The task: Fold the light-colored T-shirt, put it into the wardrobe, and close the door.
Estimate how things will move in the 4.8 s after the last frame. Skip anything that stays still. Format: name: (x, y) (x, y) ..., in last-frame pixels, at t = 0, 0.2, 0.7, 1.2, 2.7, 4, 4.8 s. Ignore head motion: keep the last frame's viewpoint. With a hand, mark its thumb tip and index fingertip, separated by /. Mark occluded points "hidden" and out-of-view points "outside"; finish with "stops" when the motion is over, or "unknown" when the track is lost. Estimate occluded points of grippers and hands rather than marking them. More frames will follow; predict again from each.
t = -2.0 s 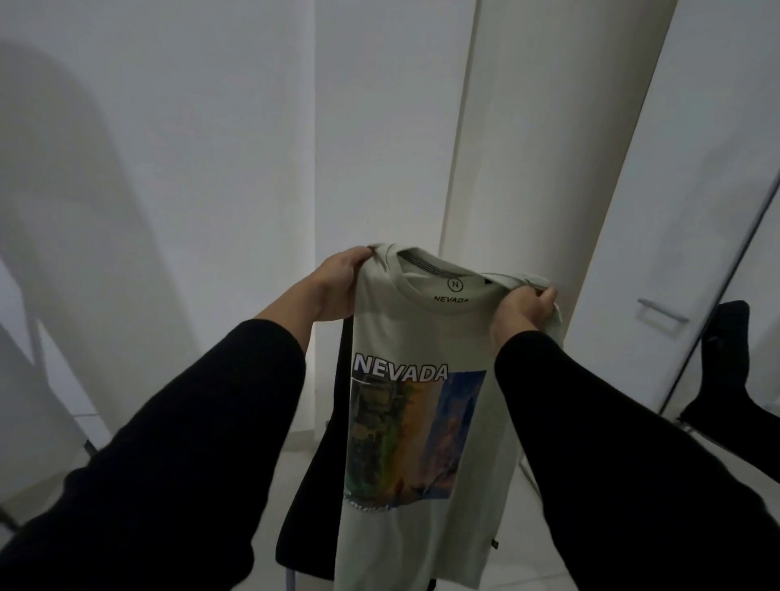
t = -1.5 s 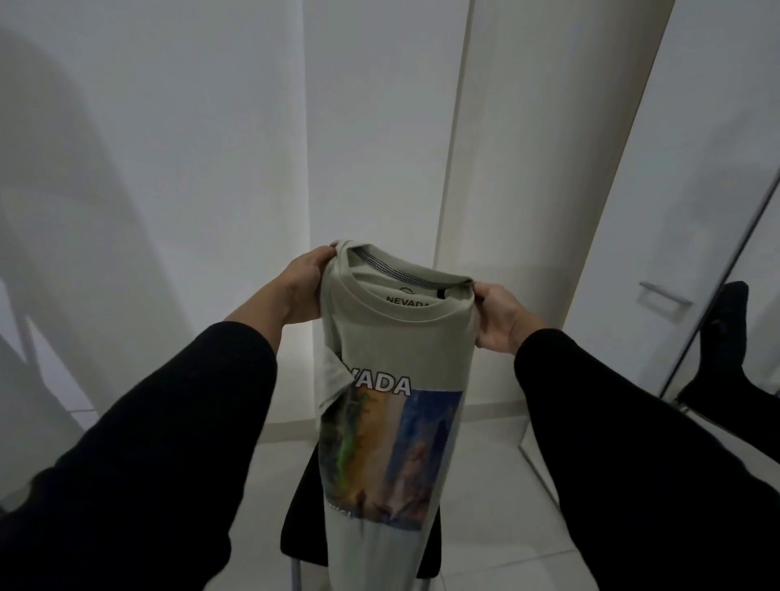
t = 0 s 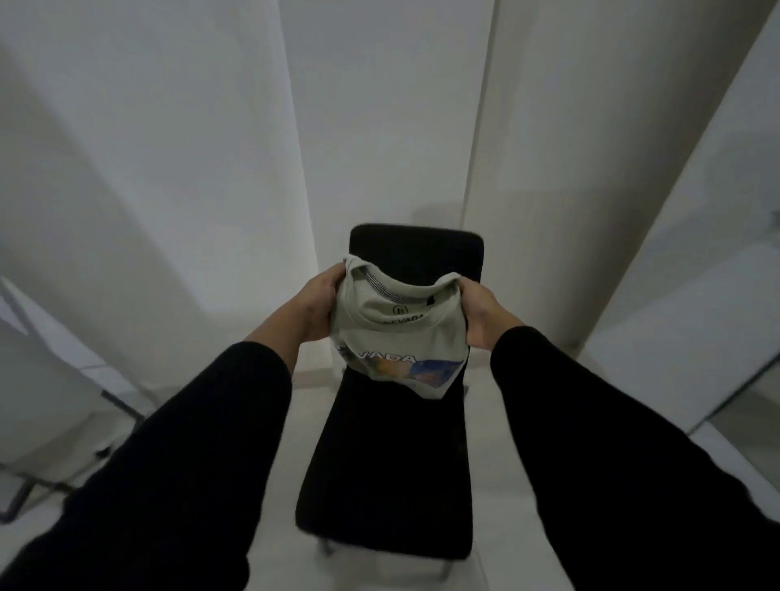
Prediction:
pale green Nevada T-shirt: (400, 347) (383, 471) (392, 511) (389, 471) (387, 470) outside outside
left hand: (355, 265)/(377, 284) (339, 420)/(362, 435) (355, 464)/(360, 481) (358, 424)/(346, 417) (354, 508)/(366, 515) outside outside
right hand: (440, 284)/(425, 292) (427, 430)/(412, 440) (433, 486)/(423, 496) (435, 420)/(434, 417) (411, 426)/(409, 427) unknown

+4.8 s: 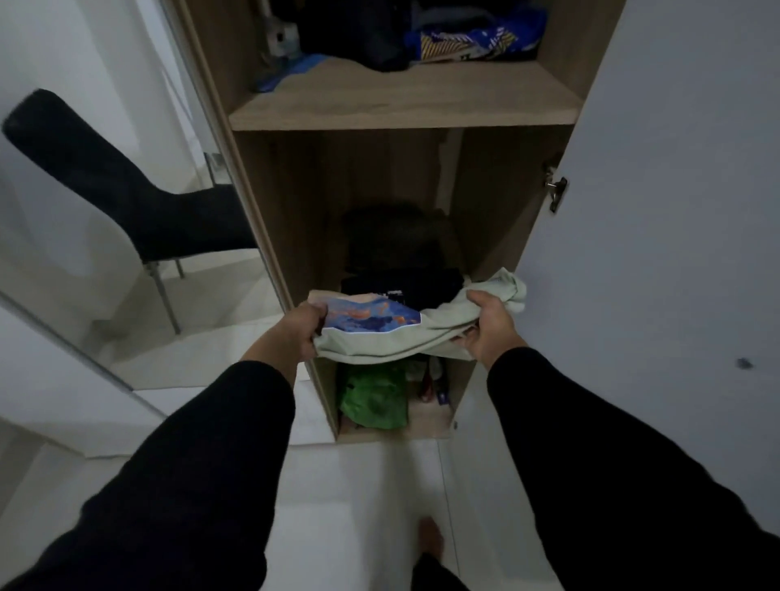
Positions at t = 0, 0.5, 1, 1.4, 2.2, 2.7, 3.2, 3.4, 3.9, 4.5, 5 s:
pale green Nevada T-shirt: (408, 323) (413, 256) (404, 301) (402, 305) (414, 340) (414, 340) (414, 340) (414, 340) (414, 340) hidden hidden
white wardrobe door: (664, 256) (664, 256) (664, 256) (664, 256) (664, 256) (664, 256) (664, 256) outside outside outside outside
left hand: (325, 308)/(342, 312) (345, 242)/(350, 246) (341, 315)/(335, 306) (341, 329)/(329, 320) (424, 342)/(364, 262) outside outside outside outside unknown
right hand: (460, 294)/(458, 298) (449, 243)/(448, 244) (453, 315)/(463, 314) (456, 328)/(472, 330) (614, 235)/(698, 181) unknown

